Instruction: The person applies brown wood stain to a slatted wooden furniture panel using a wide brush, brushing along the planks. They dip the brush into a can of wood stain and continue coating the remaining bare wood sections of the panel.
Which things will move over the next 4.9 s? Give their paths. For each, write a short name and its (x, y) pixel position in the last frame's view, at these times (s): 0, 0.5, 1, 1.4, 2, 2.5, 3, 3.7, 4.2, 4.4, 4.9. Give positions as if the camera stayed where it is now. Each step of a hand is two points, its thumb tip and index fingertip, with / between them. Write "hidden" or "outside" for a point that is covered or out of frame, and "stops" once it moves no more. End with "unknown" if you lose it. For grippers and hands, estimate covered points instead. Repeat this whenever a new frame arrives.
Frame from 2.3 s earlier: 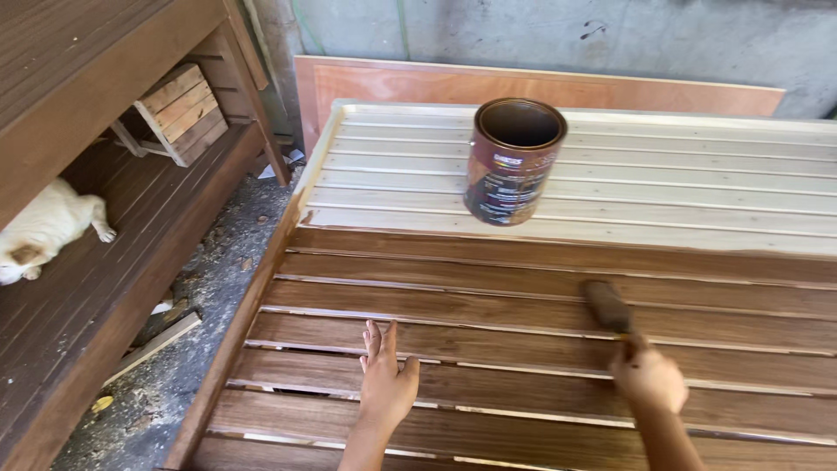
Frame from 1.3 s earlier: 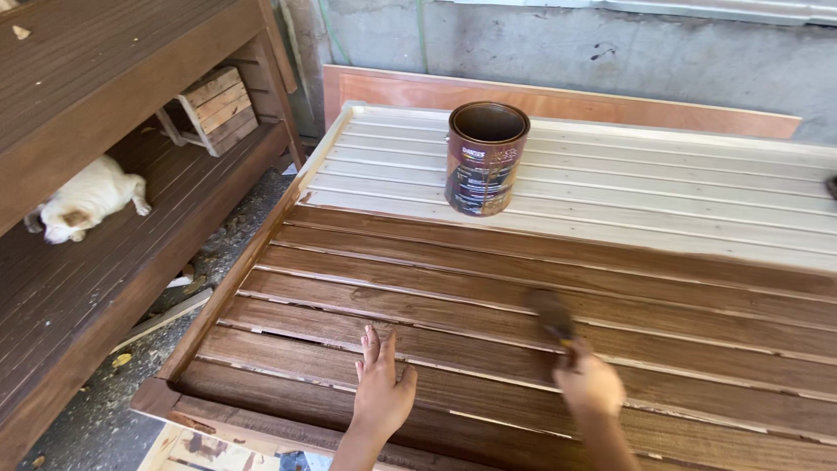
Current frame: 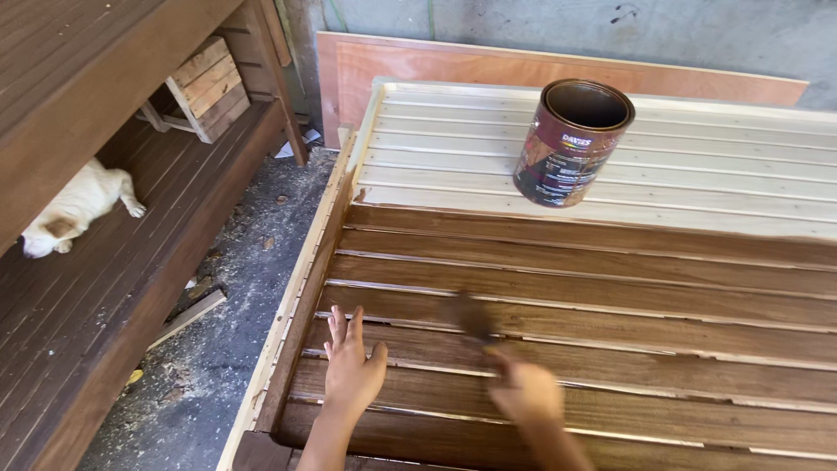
wide paintbrush with yellow handle: (485, 338) (587, 351) (368, 327) (356, 285) (351, 338) (604, 377) (405, 354) (379, 330) (615, 385) (573, 390) (337, 371)
left hand: (380, 348)/(353, 308) (378, 362)/(351, 325) (342, 365)/(317, 325) (341, 349)/(313, 317) (336, 350)/(309, 316) (341, 369)/(317, 330) (327, 370)/(300, 330) (338, 374)/(312, 332) (352, 397)/(330, 356) (342, 418)/(315, 382) (313, 431)/(280, 395)
right hand: (501, 384)/(497, 361) (581, 365)/(591, 372) (380, 362)/(386, 350) (357, 314)/(357, 302) (365, 365)/(368, 353) (600, 397)/(610, 401) (425, 374)/(426, 372) (398, 338)/(402, 345) (633, 397)/(637, 396) (595, 405)/(593, 397) (354, 374)/(354, 368)

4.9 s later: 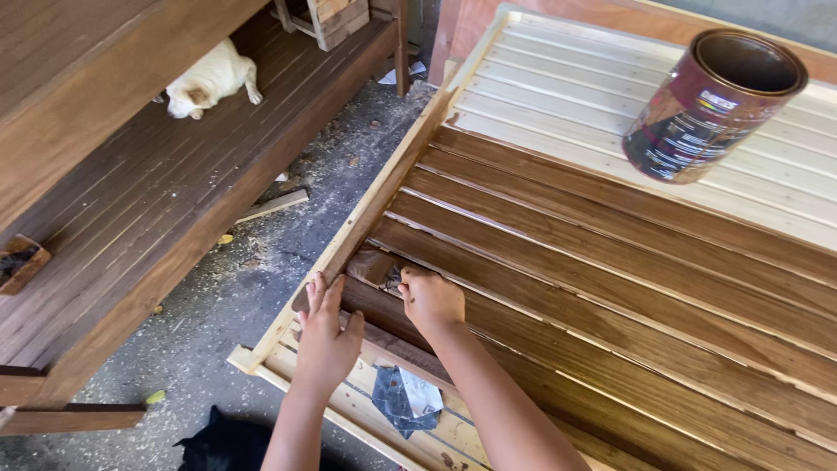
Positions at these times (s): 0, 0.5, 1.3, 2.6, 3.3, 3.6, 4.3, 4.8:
wide paintbrush with yellow handle: (390, 277) (501, 309) (399, 274) (423, 291) (648, 422) (440, 345) (580, 405) outside
left hand: (358, 316)/(338, 278) (364, 301)/(345, 264) (378, 303)/(361, 264) (395, 315)/(382, 272) (403, 310)/(392, 271) (381, 308)/(368, 268) (406, 306)/(393, 265) (558, 373)/(543, 324)
right hand: (404, 285)/(405, 281) (517, 337)/(520, 323) (415, 277)/(424, 281) (442, 306)/(442, 304) (676, 437)/(674, 444) (460, 355)/(468, 362) (603, 409)/(615, 416) outside

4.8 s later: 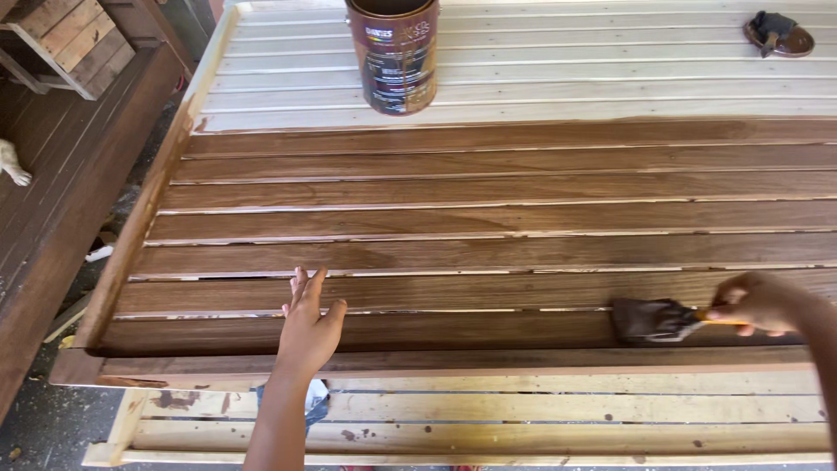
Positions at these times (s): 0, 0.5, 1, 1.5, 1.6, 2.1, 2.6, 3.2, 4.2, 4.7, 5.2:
wide paintbrush with yellow handle: (677, 319) (514, 249) (330, 253) (555, 259) (614, 265) (419, 198) (399, 216) (723, 233) (295, 193) (480, 200) (700, 223)
left hand: (341, 302)/(321, 268) (328, 318)/(306, 286) (300, 294)/(274, 264) (358, 269)/(331, 245) (371, 269)/(344, 243) (333, 278)/(293, 249) (349, 284)/(315, 253) (392, 267)/(359, 243) (321, 265)/(287, 234) (433, 241)/(406, 207) (514, 236)/(490, 202)
right hand: (693, 313)/(703, 311) (529, 249)/(534, 251) (341, 256)/(348, 264) (582, 262)/(586, 266) (644, 268)/(642, 269) (440, 208)/(444, 203) (416, 219)/(417, 218) (730, 243)/(721, 240) (311, 199)/(302, 198) (505, 209)/(501, 204) (729, 239)/(728, 236)

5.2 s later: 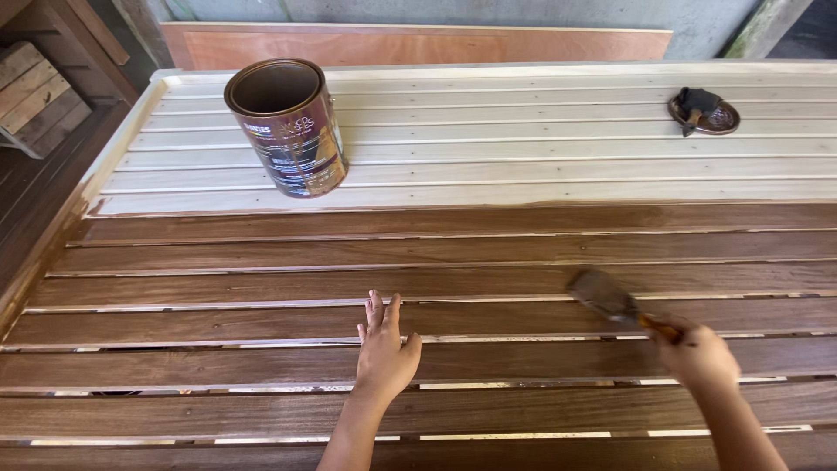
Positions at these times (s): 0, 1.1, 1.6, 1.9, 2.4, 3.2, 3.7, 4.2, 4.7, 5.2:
wide paintbrush with yellow handle: (624, 310) (346, 272) (136, 285) (59, 289) (153, 292) (325, 309) (309, 340) (501, 332) (359, 322) (107, 354)
left hand: (412, 335)/(391, 295) (248, 347)/(224, 313) (124, 372)/(90, 346) (87, 384)/(45, 363) (106, 359)/(70, 332) (198, 354)/(172, 321) (181, 396)/(143, 364) (294, 379)/(261, 336) (240, 377)/(213, 334) outside
right hand: (650, 331)/(653, 325) (337, 302)/(350, 289) (132, 319)/(144, 307) (51, 321)/(68, 303) (181, 308)/(178, 298) (343, 330)/(347, 313) (335, 355)/(331, 343) (507, 372)/(517, 363) (374, 355)/(381, 352) (123, 385)/(133, 387)

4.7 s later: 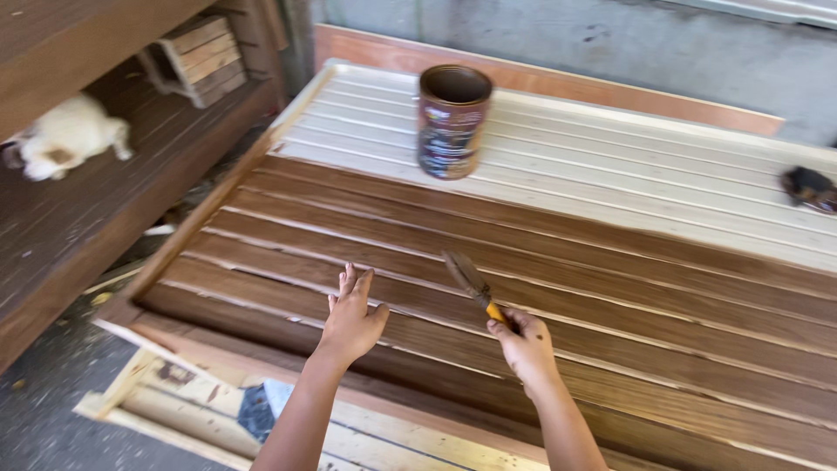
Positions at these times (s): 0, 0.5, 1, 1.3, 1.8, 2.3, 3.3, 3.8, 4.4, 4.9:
wide paintbrush with yellow handle: (481, 292) (294, 260) (204, 211) (162, 187) (175, 183) (185, 151) (326, 46) (383, 56) (378, 70) (360, 74)
left hand: (383, 306)/(367, 269) (187, 303)/(168, 266) (37, 281)/(19, 245) (15, 235)/(8, 200) (39, 186)/(51, 158) (110, 151)/(122, 127) (271, 32)/(279, 22) (335, 39)/(348, 31) (378, 41)/(397, 41) (387, 46)/(407, 49)
right hand: (490, 321)/(492, 322) (301, 286)/(302, 291) (205, 238)/(213, 243) (158, 210)/(163, 216) (160, 200)/(172, 209) (166, 169)/(184, 176) (316, 55)/(319, 63) (369, 67)/(367, 71) (363, 72)/(364, 79) (351, 73)/(351, 80)

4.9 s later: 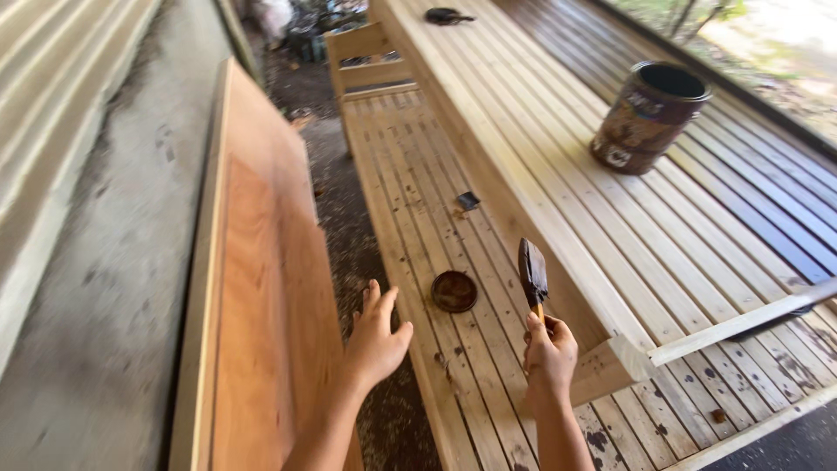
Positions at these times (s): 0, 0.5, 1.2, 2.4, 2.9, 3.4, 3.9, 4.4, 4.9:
wide paintbrush with yellow handle: (535, 287) (626, 254) (637, 226) (691, 127) (710, 118) (692, 98) (689, 128) (674, 121) (676, 121)
left hand: (409, 321)/(392, 284) (496, 231)/(496, 204) (599, 192)/(606, 157) (609, 176)/(621, 137) (633, 173)/(641, 119) (633, 168)/(645, 116) (625, 164)/(638, 112) (609, 149)/(634, 118) (612, 155)/(635, 116)
right hand: (534, 315)/(533, 319) (605, 273)/(604, 279) (613, 235)/(602, 247) (697, 134)/(707, 134) (712, 128)/(720, 132) (697, 109)/(700, 105) (691, 141)/(709, 142) (679, 129)/(691, 132) (690, 131)/(704, 128)

